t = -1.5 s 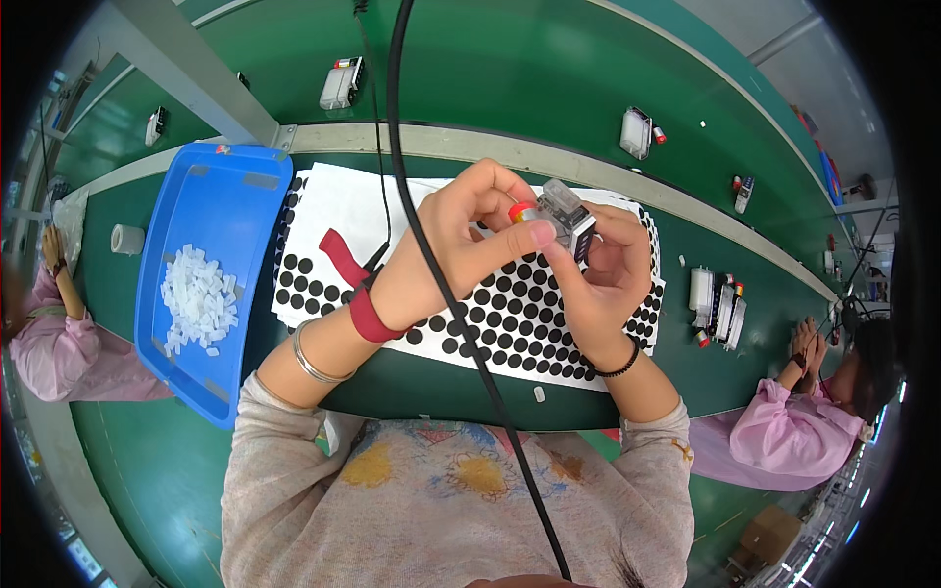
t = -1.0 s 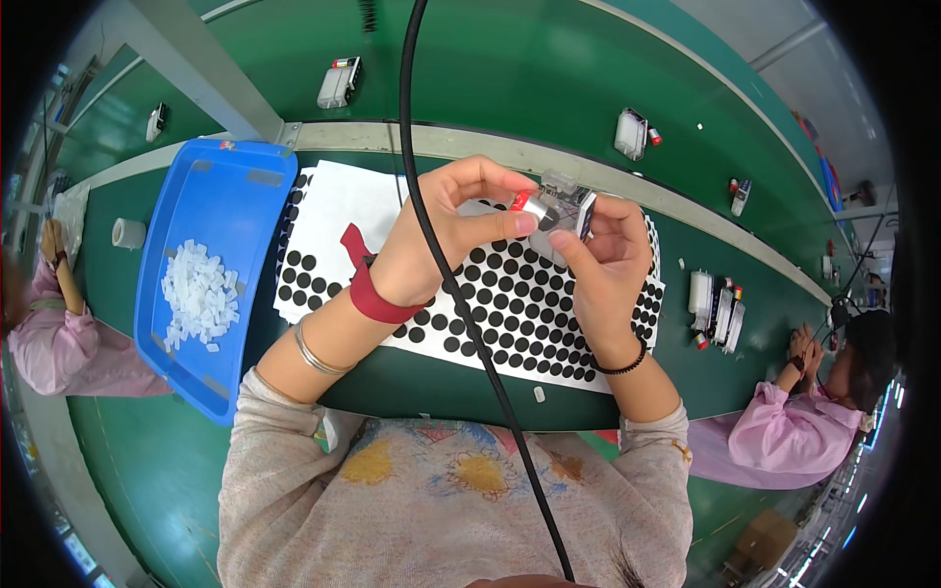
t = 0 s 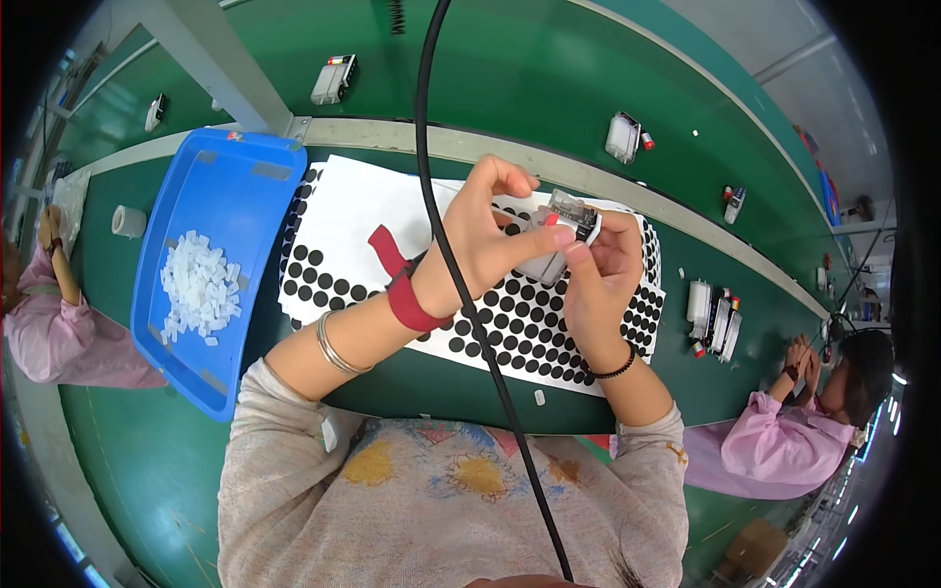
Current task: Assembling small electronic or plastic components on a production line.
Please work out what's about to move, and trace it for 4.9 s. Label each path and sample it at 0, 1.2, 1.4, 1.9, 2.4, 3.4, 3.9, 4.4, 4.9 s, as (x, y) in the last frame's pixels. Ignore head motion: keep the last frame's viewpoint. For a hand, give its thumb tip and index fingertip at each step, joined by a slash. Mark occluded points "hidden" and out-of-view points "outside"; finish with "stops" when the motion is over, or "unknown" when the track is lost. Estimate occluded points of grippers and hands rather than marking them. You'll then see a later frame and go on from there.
clear plastic device with red-capped battery: (559, 235) (585, 229) (585, 227) (596, 220) (601, 224) (609, 250) (620, 235) (596, 237) (598, 232)
left hand: (564, 224)/(534, 205) (572, 230)/(560, 197) (570, 225)/(559, 199) (577, 227)/(567, 200) (587, 220)/(577, 196) (598, 248)/(609, 229) (590, 237)/(598, 205) (587, 224)/(577, 200) (590, 237)/(586, 199)
right hand: (562, 242)/(588, 215) (587, 255)/(612, 222) (582, 252)/(615, 218) (595, 238)/(624, 208) (602, 240)/(623, 203) (624, 251)/(639, 218) (618, 243)/(648, 216) (610, 244)/(633, 211) (614, 240)/(629, 207)

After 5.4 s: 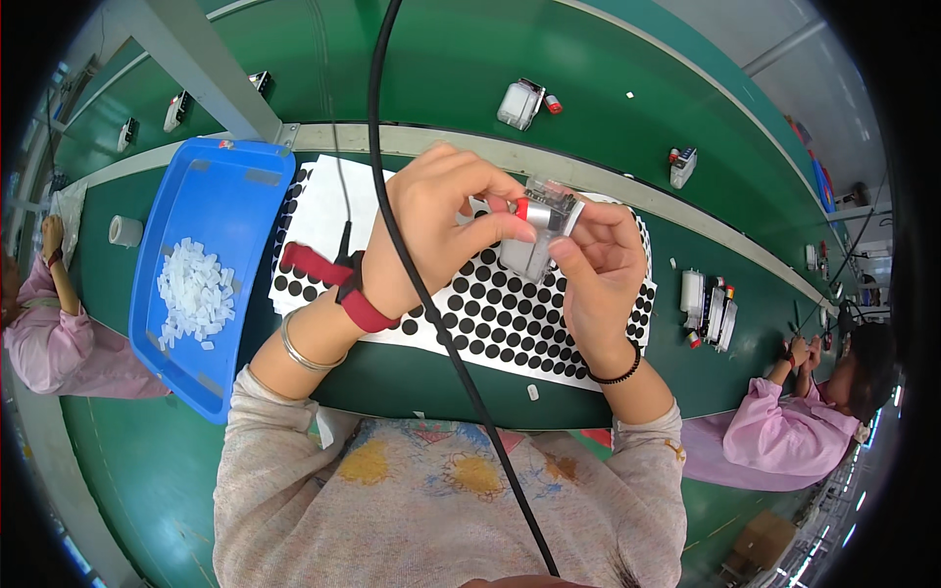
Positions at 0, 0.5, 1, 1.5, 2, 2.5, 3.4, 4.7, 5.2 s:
clear plastic device with red-capped battery: (538, 228) (535, 231) (531, 259) (531, 230) (568, 124) (548, 119) (460, 105) stops
clear plastic device with red-capped battery: (522, 104) (522, 104) (522, 104) (522, 104) (514, 136) (506, 167) (500, 295) (492, 275) (473, 274)
left hand: (524, 223)/(508, 194) (529, 237)/(500, 192) (516, 248)/(539, 198) (523, 222)/(536, 174) (510, 109)/(520, 88) (521, 124)/(542, 88) (453, 241)/(456, 231) (475, 234)/(475, 217) (490, 253)/(508, 214)
right hand: (553, 241)/(577, 204) (551, 246)/(573, 210) (551, 249)/(565, 208) (544, 218)/(564, 185) (569, 100)/(596, 93) (534, 113)/(541, 113) (518, 214)/(485, 225) (510, 215)/(477, 222) (528, 214)/(452, 237)

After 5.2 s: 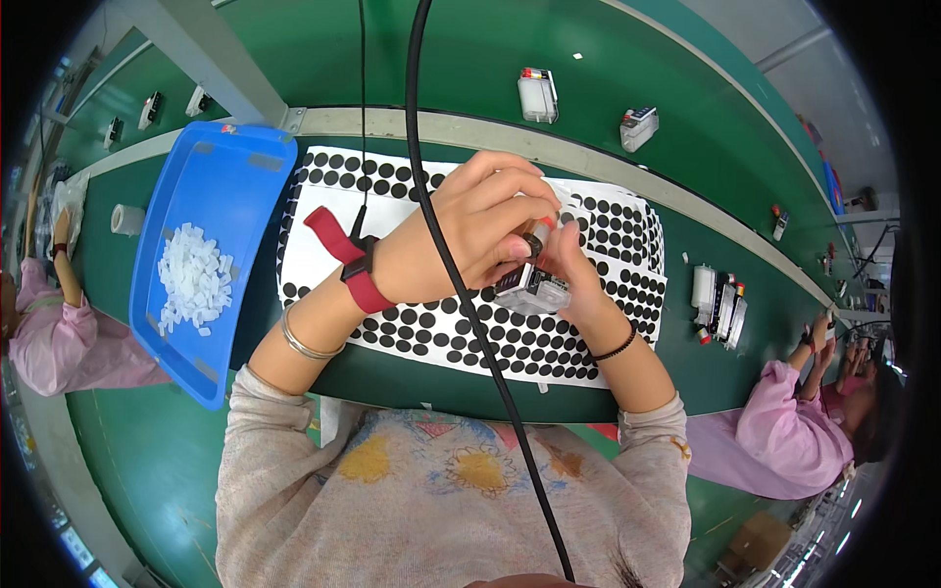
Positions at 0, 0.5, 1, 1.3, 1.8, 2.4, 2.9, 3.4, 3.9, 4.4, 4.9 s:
clear plastic device with red-capped battery: (532, 284) (516, 262) (524, 247) (509, 253) (536, 227) (538, 211) (524, 217) (522, 228) (526, 228) (525, 234) (524, 237)
left hand: (538, 255)/(552, 211) (498, 213)/(536, 195) (507, 230)/(547, 180) (506, 238)/(552, 192) (508, 197)/(522, 166) (514, 218)/(515, 188) (512, 204)/(516, 180) (519, 221)/(515, 200) (528, 223)/(515, 201) (530, 237)/(516, 211) (528, 234)/(504, 204)
right hand: (576, 214)/(487, 230) (519, 256)/(497, 218) (535, 237)/(539, 198) (520, 259)/(520, 212) (542, 233)/(556, 197) (536, 221)/(564, 197) (522, 233)/(550, 203) (524, 234)/(544, 205) (531, 238)/(549, 176) (532, 244)/(552, 178) (533, 248)/(557, 179)

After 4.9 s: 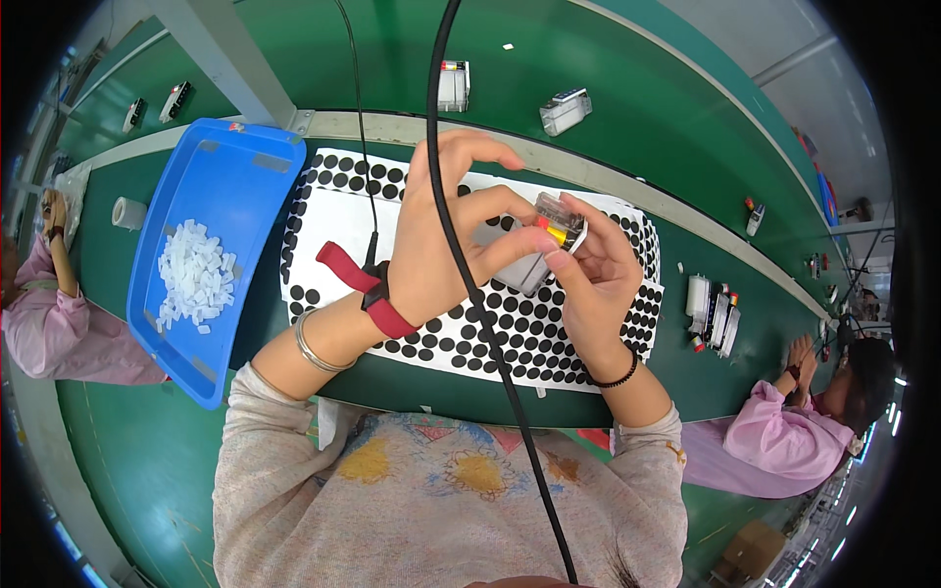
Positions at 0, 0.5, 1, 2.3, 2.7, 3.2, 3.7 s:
clear plastic device with red-capped battery: (540, 244) (540, 251) (606, 130) (569, 122) stops
clear plastic device with red-capped battery: (565, 112) (565, 112) (565, 112) (563, 218) (567, 299) (534, 281) (525, 276)
left hand: (539, 241)/(518, 212) (548, 235)/(547, 200) (477, 82)/(438, 43) (549, 171)/(557, 129) (506, 244)/(515, 210) (486, 266)/(488, 254) (482, 255)/(482, 247)
right hand: (543, 255)/(567, 190) (553, 251)/(569, 196) (616, 103)/(610, 104) (606, 187)/(561, 147) (575, 234)/(541, 229) (545, 209)/(515, 198) (549, 208)/(518, 204)

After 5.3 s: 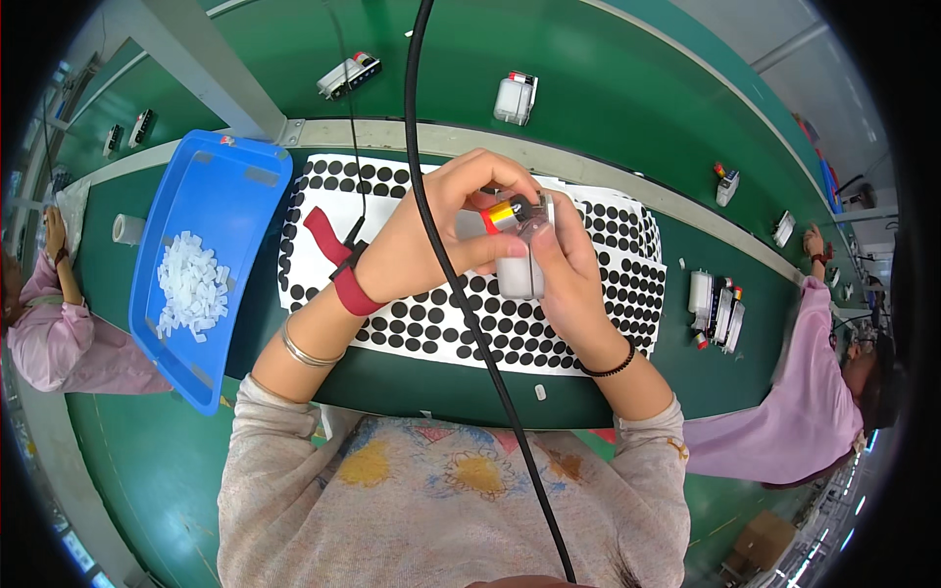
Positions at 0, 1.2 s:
clear plastic device with red-capped battery: (520, 247) (542, 218)
left hand: (525, 236)/(529, 192) (514, 212)/(521, 196)
right hand: (533, 220)/(513, 194) (561, 206)/(551, 170)

